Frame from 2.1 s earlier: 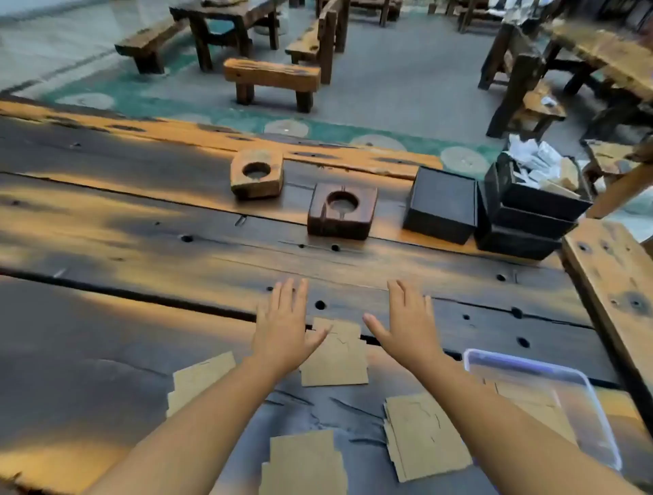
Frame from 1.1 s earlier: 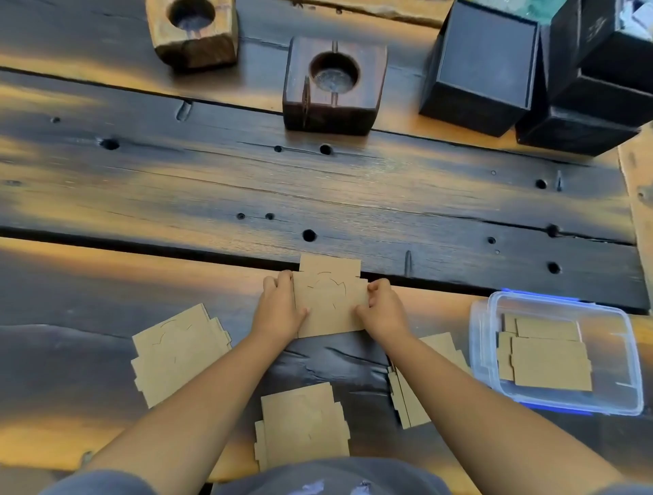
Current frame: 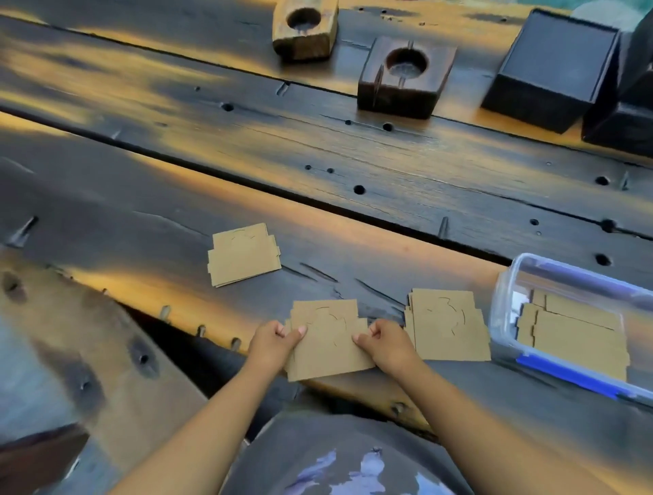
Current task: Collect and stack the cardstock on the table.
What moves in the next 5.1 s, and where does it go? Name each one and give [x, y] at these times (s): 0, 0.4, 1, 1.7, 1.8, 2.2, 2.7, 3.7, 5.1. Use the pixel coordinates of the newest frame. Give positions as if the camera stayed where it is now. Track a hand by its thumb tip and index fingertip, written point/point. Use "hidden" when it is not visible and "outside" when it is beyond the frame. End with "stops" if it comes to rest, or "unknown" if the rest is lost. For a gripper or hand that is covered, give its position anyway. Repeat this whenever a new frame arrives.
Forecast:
brown die-cut cardstock pile: [328, 340] [319, 344] [319, 339] [315, 334] [309, 334] [267, 321] [233, 263] [240, 250] [435, 326]
left hand: [303, 327]/[283, 340] [291, 350]/[281, 339] [294, 340]/[283, 327] [283, 343]/[276, 331] [279, 347]/[268, 333] [239, 339]/[226, 328] [207, 280]/[201, 269] [216, 265]/[212, 255] [396, 334]/[390, 321]
right hand: [354, 334]/[371, 341] [347, 348]/[360, 361] [344, 345]/[360, 342] [349, 343]/[352, 334] [346, 340]/[343, 334] [308, 315]/[308, 311] [272, 264]/[274, 266] [272, 246]/[275, 244] [455, 350]/[465, 327]

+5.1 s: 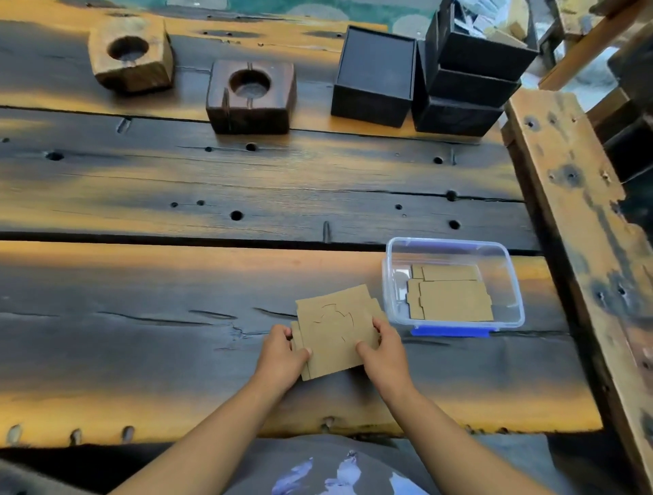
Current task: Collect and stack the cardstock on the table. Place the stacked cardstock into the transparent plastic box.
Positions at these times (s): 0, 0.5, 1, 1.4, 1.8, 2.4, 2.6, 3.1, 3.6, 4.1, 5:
brown die-cut cardstock pile: [338, 331] [355, 324] [327, 336] [314, 361] [283, 360] [333, 329] [403, 311] [494, 270] [478, 272] [468, 276] [475, 281]
left hand: [307, 351]/[297, 340] [324, 347]/[318, 329] [305, 351]/[291, 337] [293, 371]/[285, 360] [271, 361]/[257, 352] [304, 329]/[295, 317] [358, 313]/[347, 303] [439, 276]/[432, 267] [432, 281]/[428, 273] [430, 287]/[415, 280] [434, 286]/[422, 279]
right hand: [361, 347]/[365, 320] [374, 347]/[386, 315] [357, 348]/[370, 324] [343, 363]/[346, 354] [325, 363]/[326, 359] [369, 328]/[373, 317] [425, 310]/[422, 301] [490, 277]/[493, 273] [479, 283]/[476, 284] [471, 287]/[474, 287] [480, 294]/[489, 277]

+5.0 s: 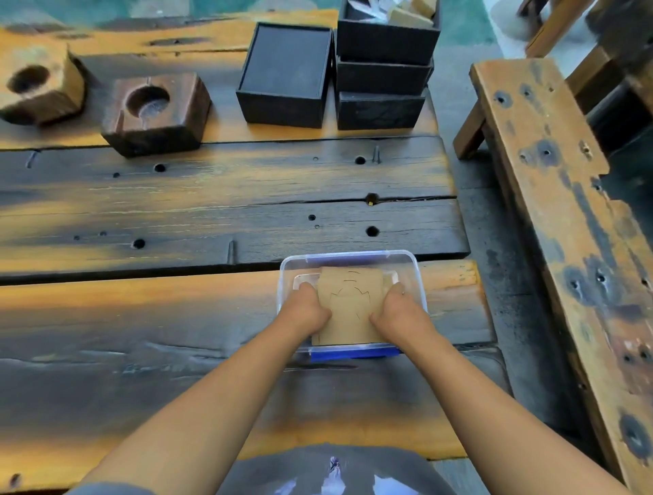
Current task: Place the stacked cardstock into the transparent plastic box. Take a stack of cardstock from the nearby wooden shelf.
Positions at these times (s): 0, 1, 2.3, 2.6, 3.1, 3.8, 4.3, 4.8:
left hand: [324, 309]/[316, 301] outside unknown
right hand: [379, 312]/[397, 290] outside outside unknown

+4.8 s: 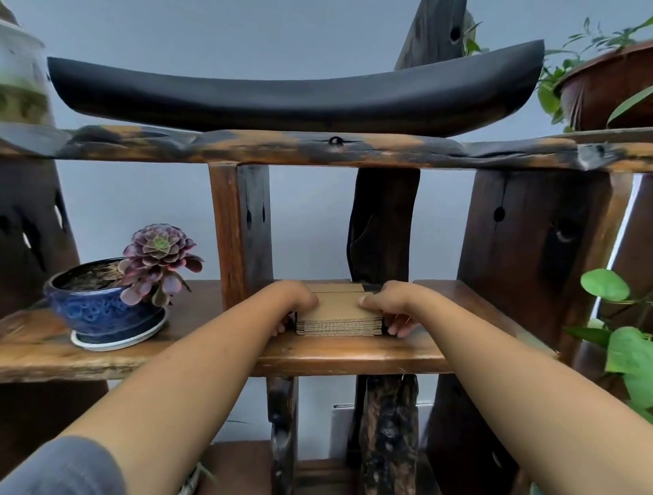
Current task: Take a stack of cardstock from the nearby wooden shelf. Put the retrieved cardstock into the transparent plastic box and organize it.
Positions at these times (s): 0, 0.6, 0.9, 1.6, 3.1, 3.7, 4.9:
thick stack of plain brown cardstock: [339, 309] [343, 309] [361, 310] outside hidden hidden hidden
left hand: [317, 299]/[290, 301] [332, 302]/[306, 300] [349, 305]/[329, 306] outside unknown
right hand: [358, 300]/[380, 307] [359, 307]/[379, 305] [382, 311]/[400, 315] outside unknown

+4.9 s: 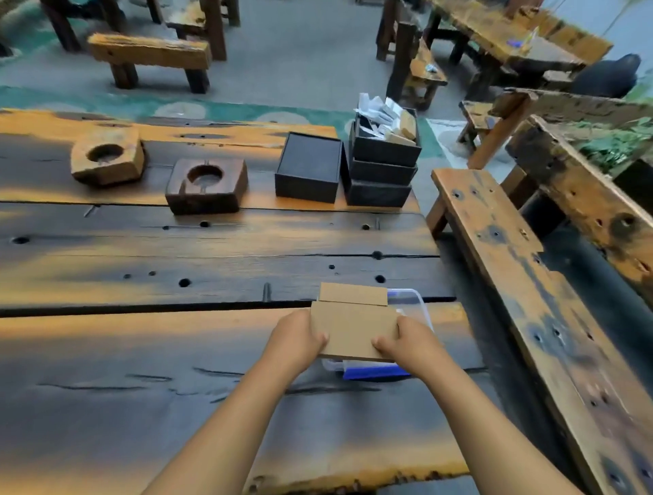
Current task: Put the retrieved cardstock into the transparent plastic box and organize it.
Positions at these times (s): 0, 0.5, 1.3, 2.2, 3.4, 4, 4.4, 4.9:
thick stack of plain brown cardstock: [354, 322] [379, 300] [380, 328] [376, 334] [379, 335] stops
left hand: [324, 331]/[315, 333] [357, 309]/[346, 296] [358, 335]/[347, 326] [363, 336]/[344, 322] [372, 339]/[358, 323] [379, 338]/[358, 331] stops
right hand: [374, 338]/[394, 342] [400, 311]/[416, 314] [401, 337]/[412, 336] [391, 334]/[402, 318] [386, 335]/[387, 324] [384, 333]/[385, 322] [388, 336]/[387, 322] [386, 335]/[393, 325]

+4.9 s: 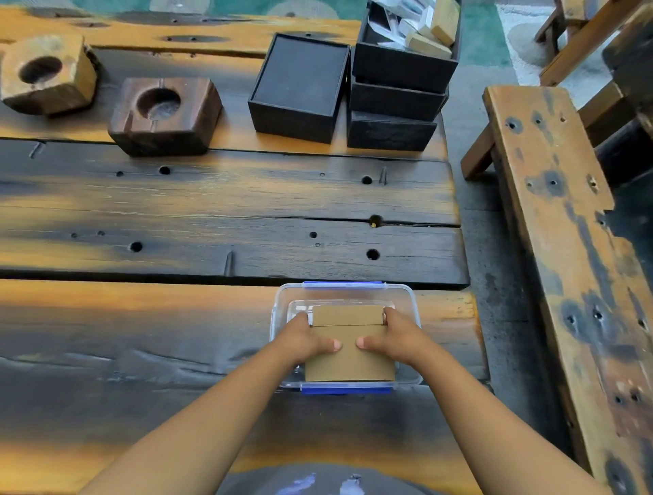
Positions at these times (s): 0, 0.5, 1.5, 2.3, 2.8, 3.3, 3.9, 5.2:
thick stack of plain brown cardstock: [349, 343] [349, 345] [350, 347] [350, 353] [350, 354] [350, 358] [349, 358] [348, 334]
left hand: [343, 343]/[324, 325] [335, 350]/[326, 341] [340, 359]/[325, 340] [346, 353]/[317, 331] [331, 343]/[324, 333] [328, 362]/[323, 352] [337, 363]/[320, 345] [328, 328]/[308, 310]
right hand: [356, 342]/[372, 323] [355, 351]/[371, 342] [356, 339]/[366, 330] [354, 348]/[370, 328] [358, 345]/[370, 331] [363, 361]/[378, 353] [357, 353]/[368, 344] [355, 326]/[385, 311]

